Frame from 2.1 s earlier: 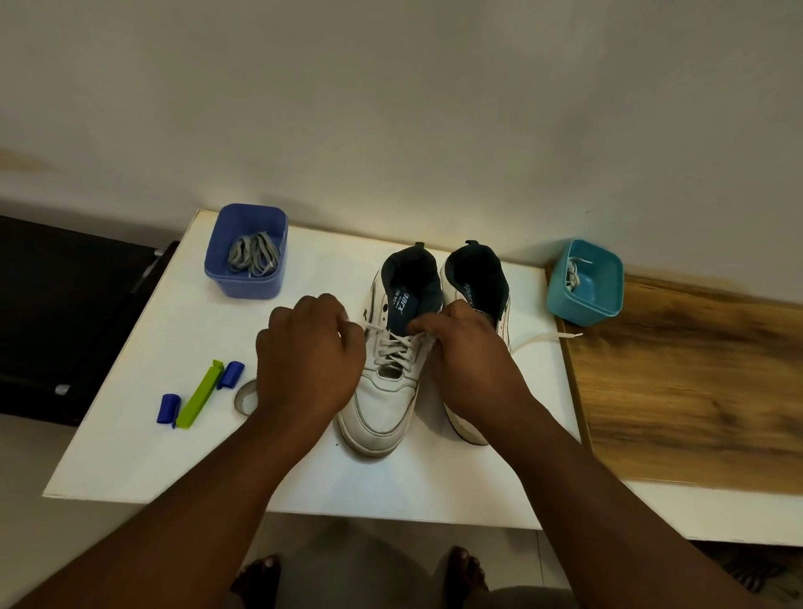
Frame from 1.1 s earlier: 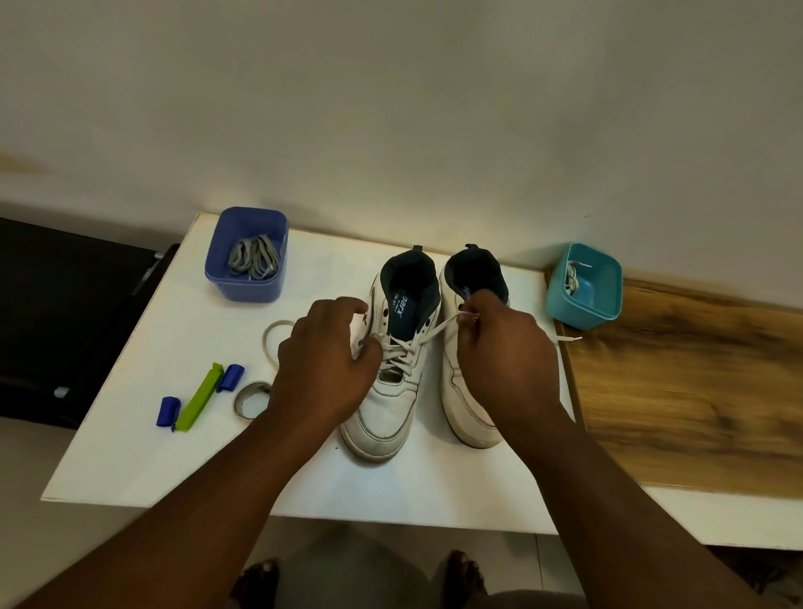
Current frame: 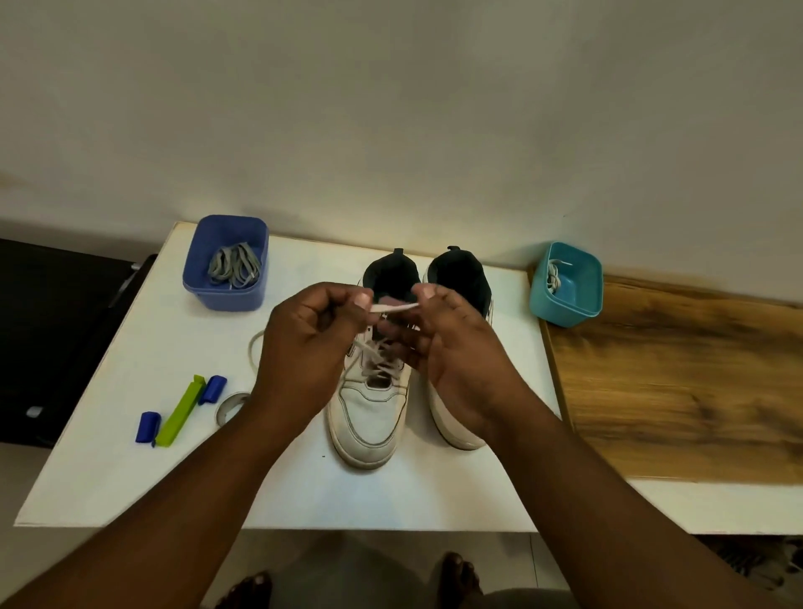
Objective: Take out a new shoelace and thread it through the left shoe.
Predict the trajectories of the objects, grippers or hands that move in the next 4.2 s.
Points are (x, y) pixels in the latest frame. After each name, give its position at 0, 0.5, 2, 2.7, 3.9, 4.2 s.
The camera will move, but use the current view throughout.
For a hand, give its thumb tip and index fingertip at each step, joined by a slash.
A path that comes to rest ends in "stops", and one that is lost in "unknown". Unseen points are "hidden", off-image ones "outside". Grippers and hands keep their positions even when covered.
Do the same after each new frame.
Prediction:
white shoelace: (386, 333) (387, 374) (380, 362) (377, 363) (367, 340) (372, 351)
left hand: (360, 297)/(370, 294) (376, 318)/(406, 340) (368, 323)/(361, 326) (364, 329)/(373, 334) (265, 287)/(274, 280) (355, 322)/(349, 317)
right hand: (419, 295)/(403, 298) (404, 297)/(398, 340) (394, 329)/(387, 331) (385, 334)/(379, 341) (377, 350)/(379, 329) (399, 337)/(388, 332)

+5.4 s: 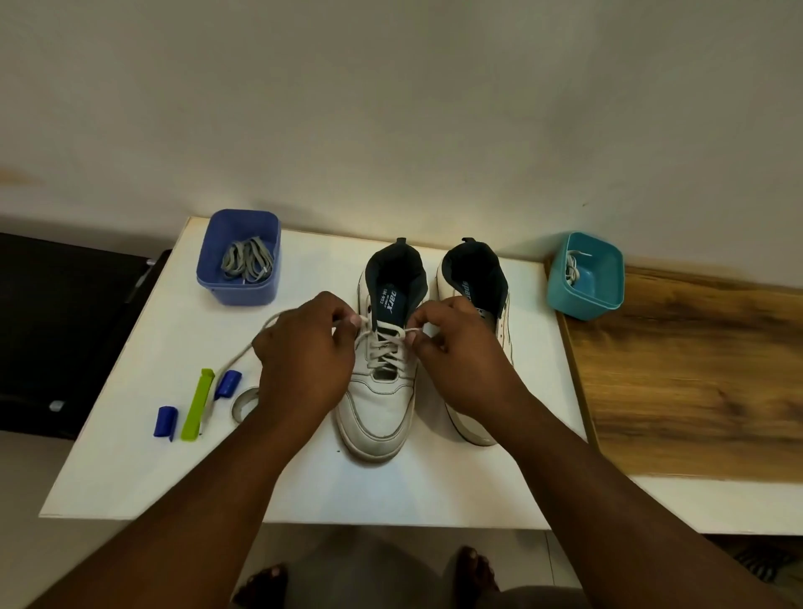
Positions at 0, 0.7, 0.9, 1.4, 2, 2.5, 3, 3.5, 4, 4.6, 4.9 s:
white shoelace: (386, 343) (394, 344) (391, 340) (393, 342) (396, 344) (338, 328) (379, 323) (379, 318) (408, 340) (396, 344) (398, 342)
left hand: (348, 314)/(345, 314) (370, 319)/(367, 314) (337, 315)/(336, 317) (371, 339)/(335, 300) (381, 346)/(360, 355) (317, 256)/(351, 233) (288, 305)/(300, 289) (297, 328)/(320, 325) (412, 336)/(418, 319) (380, 317)/(387, 321) (388, 308)/(395, 308)
right hand: (411, 329)/(408, 327) (428, 332)/(411, 319) (438, 334)/(421, 322) (434, 328)/(420, 315) (434, 337)/(419, 311) (351, 379)/(350, 370) (431, 307)/(419, 313) (461, 282)/(449, 282) (395, 355)/(388, 353) (423, 333)/(405, 300) (417, 328)/(416, 339)

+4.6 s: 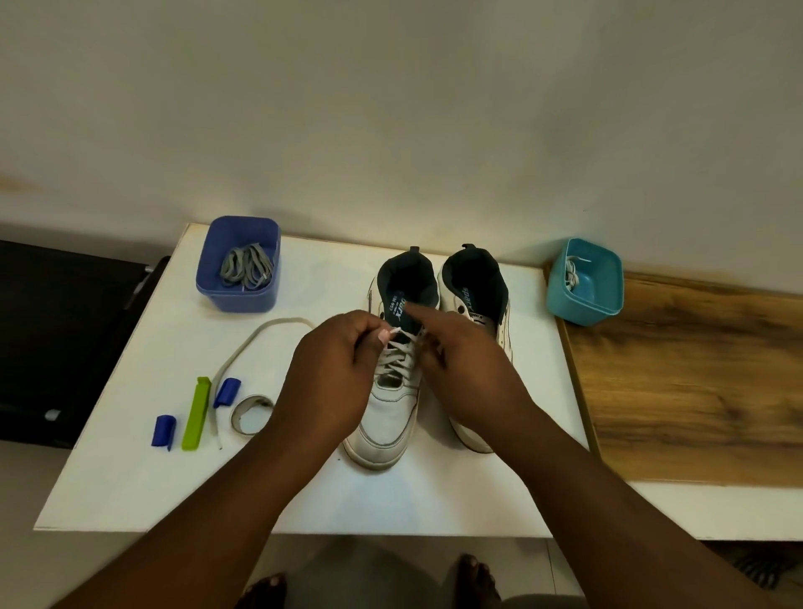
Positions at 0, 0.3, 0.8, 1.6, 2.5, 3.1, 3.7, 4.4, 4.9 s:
white shoelace: (397, 352) (399, 349) (409, 339) (407, 352) (413, 354) (404, 350) (402, 349) (401, 350) (395, 357)
left hand: (381, 325)/(388, 328) (389, 316)/(396, 315) (399, 331)/(403, 324) (397, 337)/(394, 336) (403, 335)/(398, 324) (418, 367)/(391, 311) (414, 368)/(389, 311) (391, 350)/(361, 313) (355, 314)/(361, 297)
right hand: (424, 340)/(406, 307) (418, 336)/(417, 346) (412, 340)/(441, 327) (406, 348)/(409, 339) (463, 314)/(456, 330) (482, 304)/(479, 303) (485, 311)/(484, 308) (453, 326)/(443, 295) (426, 340)/(412, 306)

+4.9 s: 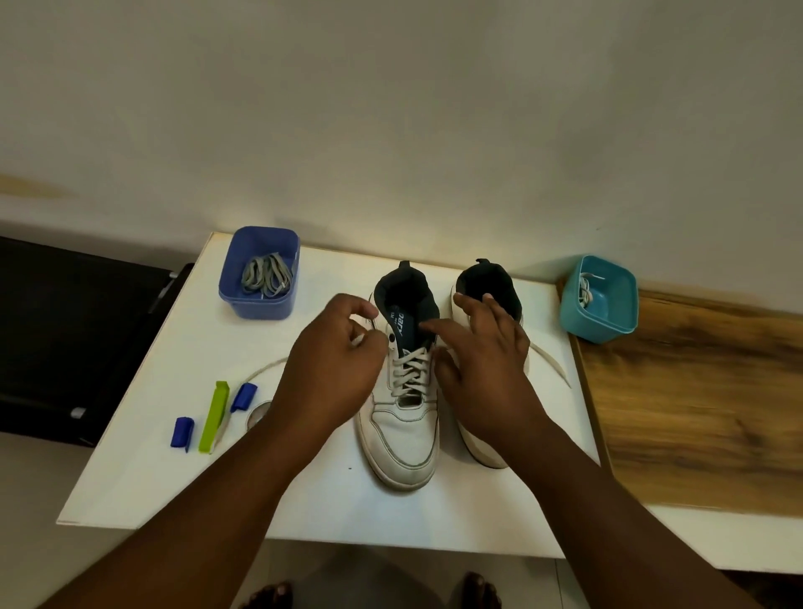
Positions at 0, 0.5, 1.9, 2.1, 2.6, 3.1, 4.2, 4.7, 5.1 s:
white shoelace: (409, 368) (360, 345) (408, 360) (406, 364) (408, 364) (413, 367) (411, 358) stops
left hand: (371, 324)/(377, 308) (343, 289)/(349, 238) (393, 325)/(412, 346) (371, 318)/(397, 325) (397, 332)/(399, 326) (401, 335)/(400, 330) (425, 369)/(397, 326) stops
right hand: (439, 353)/(426, 319) (372, 381)/(372, 382) (429, 333)/(424, 320) (433, 333)/(450, 334) (432, 347)/(424, 350) (424, 350)/(418, 355) (449, 340)/(441, 328) (452, 339)/(449, 321) (487, 335)/(487, 318)

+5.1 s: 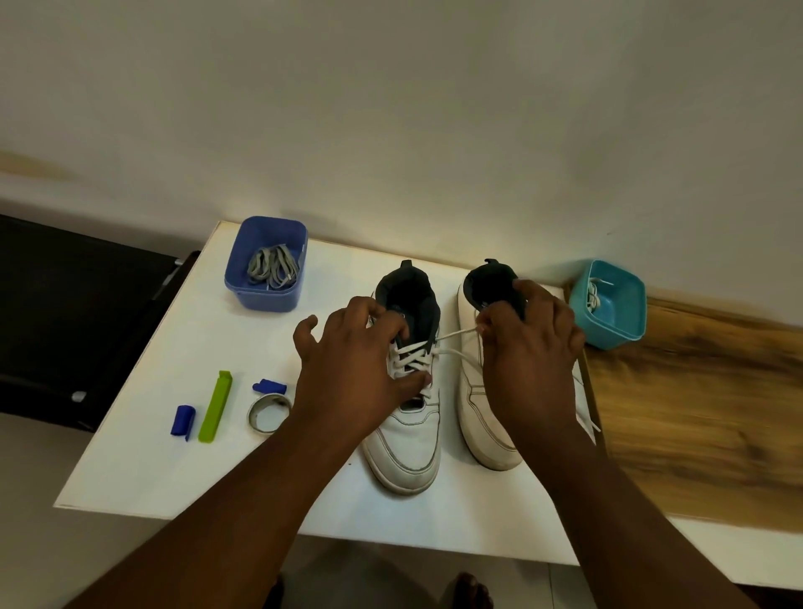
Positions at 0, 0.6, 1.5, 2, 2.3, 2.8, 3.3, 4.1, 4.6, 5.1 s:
white shoelace: (417, 353) (437, 346) (424, 359) (425, 362) (472, 325) (439, 324) (411, 342) (448, 359) (412, 359) (405, 367)
left hand: (429, 368)/(401, 327) (423, 367)/(378, 299) (420, 371)/(403, 322) (427, 369)/(404, 311) (445, 358)/(463, 301) (423, 311)/(476, 338) (410, 300)/(433, 303) (422, 334)/(427, 340) (403, 326)/(382, 340) (392, 330)/(401, 343)
right hand: (494, 336)/(495, 318) (553, 289)/(552, 288) (464, 335)/(459, 327) (431, 348)/(454, 376) (531, 280)/(526, 275) (439, 383)/(429, 401) (452, 314)/(433, 320) (471, 308)/(453, 299) (425, 336)/(419, 337) (422, 345)/(422, 357)

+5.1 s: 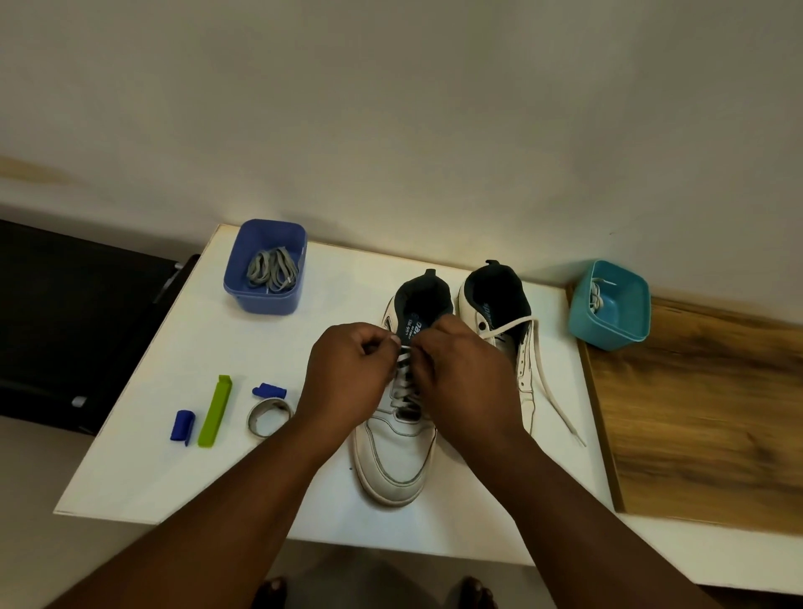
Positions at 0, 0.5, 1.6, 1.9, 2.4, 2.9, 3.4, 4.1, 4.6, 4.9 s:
white shoelace: (404, 370) (407, 375) (411, 362) (417, 370) (417, 371) (412, 371) (416, 362) (411, 351) (417, 412) (424, 346)
left hand: (391, 333)/(400, 346) (391, 335)/(399, 340) (305, 304)/(298, 297) (398, 345)/(390, 338) (393, 344)/(386, 329) (387, 336)/(378, 346) (379, 338)/(372, 348) (365, 305)/(402, 289) (410, 371)/(435, 334) (341, 310)/(352, 303)
right hand: (422, 348)/(421, 360) (418, 347)/(411, 352) (460, 344)/(431, 340) (457, 342)/(431, 339) (452, 355)/(429, 340) (454, 359)/(441, 316) (481, 343)/(478, 351) (388, 367)/(376, 300) (410, 387)/(385, 380) (522, 302)/(483, 291)

